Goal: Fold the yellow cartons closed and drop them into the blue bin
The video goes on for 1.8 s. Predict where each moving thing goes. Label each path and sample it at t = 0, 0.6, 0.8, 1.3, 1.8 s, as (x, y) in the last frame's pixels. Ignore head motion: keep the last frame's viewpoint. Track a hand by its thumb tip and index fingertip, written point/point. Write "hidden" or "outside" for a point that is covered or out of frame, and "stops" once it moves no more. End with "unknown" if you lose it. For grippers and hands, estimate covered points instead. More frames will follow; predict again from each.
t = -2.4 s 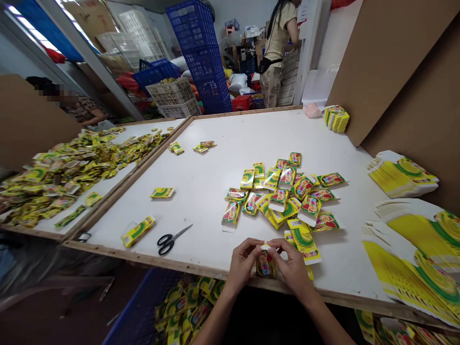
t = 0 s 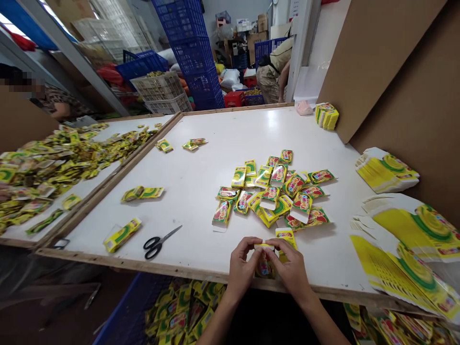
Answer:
small yellow printed carton: (264, 261) (264, 261) (263, 260) (270, 260) (275, 263)
left hand: (263, 248)/(263, 243) (261, 252)/(260, 241) (260, 253)/(256, 240) (264, 256)/(263, 247) (268, 258)/(273, 251)
right hand: (268, 249)/(265, 245) (275, 252)/(271, 244) (273, 253)/(273, 242) (275, 243)/(277, 248) (278, 243)/(285, 251)

